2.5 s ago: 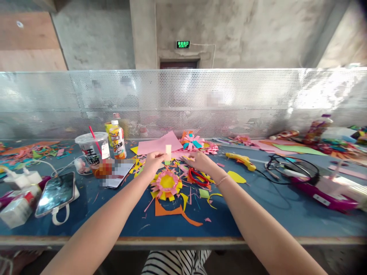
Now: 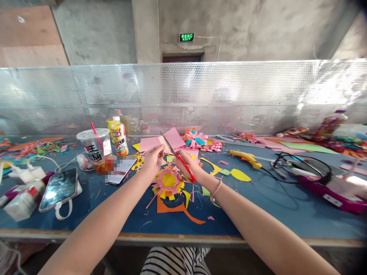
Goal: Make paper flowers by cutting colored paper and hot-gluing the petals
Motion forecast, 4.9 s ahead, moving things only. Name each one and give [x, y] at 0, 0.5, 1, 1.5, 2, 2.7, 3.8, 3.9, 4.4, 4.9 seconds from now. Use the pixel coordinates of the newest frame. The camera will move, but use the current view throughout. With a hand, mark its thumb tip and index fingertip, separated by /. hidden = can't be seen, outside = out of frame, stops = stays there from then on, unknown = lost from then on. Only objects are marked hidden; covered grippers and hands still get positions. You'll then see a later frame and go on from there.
small pale pink paper strip: [163, 144] [165, 144] [167, 144] [164, 144] [168, 145] [167, 146] [171, 146] [169, 145] [174, 150] [177, 153]
red-handled scissors: [180, 160] [182, 159] [184, 158] [184, 161] [185, 158] [199, 171] stops
yellow hot glue gun: [247, 157] [247, 157] [247, 157] [247, 157] [247, 157] [247, 157] [244, 143] [242, 136] [208, 132] [199, 137]
left hand: [164, 145]/[162, 147] [167, 147]/[164, 149] [168, 148]/[166, 149] [165, 146]/[162, 147] [169, 149]/[167, 150] [167, 148]/[165, 149] [171, 152]/[170, 151] [170, 151]/[169, 151] [173, 156]/[173, 156] [175, 158]/[175, 158]

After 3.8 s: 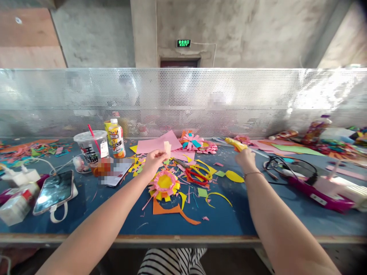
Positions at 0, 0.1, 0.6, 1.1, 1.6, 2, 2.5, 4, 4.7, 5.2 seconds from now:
small pale pink paper strip: [167, 148] [166, 147] [171, 152] [174, 155] [174, 156] [173, 154] [173, 154] [175, 156] stops
yellow hot glue gun: [237, 145] [236, 138] [202, 135] [194, 139] [194, 138] [195, 139] [198, 142] [222, 160] stops
left hand: [168, 154]/[166, 153] [167, 153]/[166, 153] [169, 158]/[170, 158] [171, 160]/[171, 160] [171, 160]/[171, 160] [171, 159]/[171, 160] [170, 159]/[170, 158] [175, 160]/[174, 162] stops
right hand: [234, 150]/[237, 148] [235, 146]/[237, 143] [199, 145]/[205, 140] [196, 146]/[200, 141] [197, 146]/[199, 141] [198, 146]/[201, 140] [200, 150]/[206, 143] [175, 156]/[178, 159] [177, 155]/[179, 157] [178, 153]/[179, 155]

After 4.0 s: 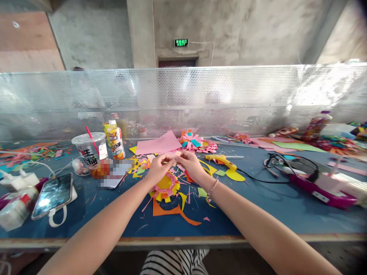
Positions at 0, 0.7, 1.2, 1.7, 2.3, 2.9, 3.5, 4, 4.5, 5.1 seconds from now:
small pale pink paper strip: [174, 156] [176, 157] [176, 157] [168, 151] [170, 154] [173, 156] [173, 156] [172, 155] [172, 153] [173, 152]
yellow hot glue gun: [222, 160] [222, 160] [222, 160] [219, 158] [211, 148] [193, 140] [193, 139] [194, 139] [220, 152] [226, 160]
left hand: [175, 160]/[174, 162] [175, 161]/[174, 165] [175, 162]/[174, 164] [168, 156]/[167, 159] [169, 158]/[168, 162] [171, 161]/[170, 164] [172, 161]/[171, 164] [171, 160]/[170, 162] [171, 159]/[170, 162] [173, 158]/[172, 159]
right hand: [174, 156]/[177, 160] [176, 155]/[178, 157] [178, 154]/[179, 155] [214, 162]/[223, 162] [210, 153]/[215, 151] [195, 146]/[200, 140] [196, 146]/[199, 139] [198, 146]/[200, 140] [220, 156]/[223, 152] [177, 155]/[175, 153]

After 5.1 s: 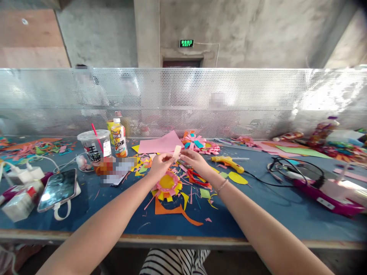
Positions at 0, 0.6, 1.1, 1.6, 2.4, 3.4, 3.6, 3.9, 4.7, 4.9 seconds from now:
small pale pink paper strip: [177, 152] [183, 152] [188, 151] [194, 143] [190, 145] hidden hidden hidden hidden hidden
pink and yellow paper flower: [167, 183] [167, 183] [167, 185] [174, 157] [180, 160] stops
left hand: [176, 158]/[175, 159] [178, 163]/[174, 160] [163, 176]/[167, 172] [168, 159]/[166, 145] [167, 163]/[173, 160] [174, 166]/[176, 154] stops
right hand: [181, 156]/[178, 153] [181, 155]/[180, 156] [186, 155]/[187, 155] [195, 146]/[196, 145] [195, 146]/[194, 144] [189, 164]/[183, 163] [188, 165]/[183, 164] [187, 161]/[182, 162] [187, 158]/[180, 155] [187, 159]/[180, 155]

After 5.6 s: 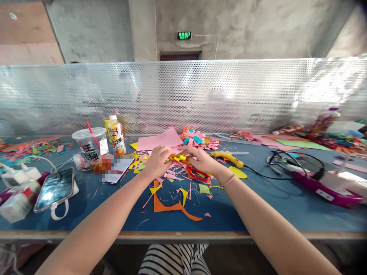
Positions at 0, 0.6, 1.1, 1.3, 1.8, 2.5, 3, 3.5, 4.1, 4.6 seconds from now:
pink and yellow paper flower: [177, 158] [172, 150] [175, 151] [173, 146] [176, 146] [175, 156] [174, 154] [176, 154] [172, 151] [176, 156]
left hand: [172, 159]/[175, 155] [167, 156]/[171, 157] [165, 154]/[167, 153] [167, 153]/[165, 150] unknown
right hand: [190, 159]/[177, 149] [184, 161]/[171, 157] [185, 155]/[178, 140] [183, 154]/[185, 135] [181, 153]/[182, 145] [182, 156]/[179, 144] [182, 156]/[180, 150] [183, 154]/[182, 144] [181, 158]/[180, 150] [187, 159]/[178, 151]

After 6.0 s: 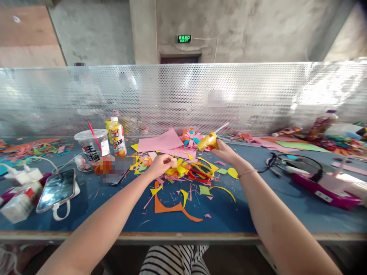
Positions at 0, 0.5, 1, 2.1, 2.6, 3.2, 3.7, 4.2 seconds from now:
small pale pink paper strip: [174, 163] [161, 156] hidden [174, 164] [173, 163] [172, 164] [172, 164] [169, 161]
yellow hot glue gun: [208, 141] [193, 149] [193, 149] [190, 153] [186, 155] [186, 155] [186, 155] [188, 154]
left hand: [173, 162]/[174, 162] [163, 154]/[161, 153] unknown
right hand: [209, 150]/[212, 146] [196, 153]/[199, 148] [195, 154]/[199, 151] [194, 155]/[198, 151] [192, 156]/[194, 153] [194, 155]/[194, 153] [193, 156]/[194, 153] [194, 156]/[198, 151]

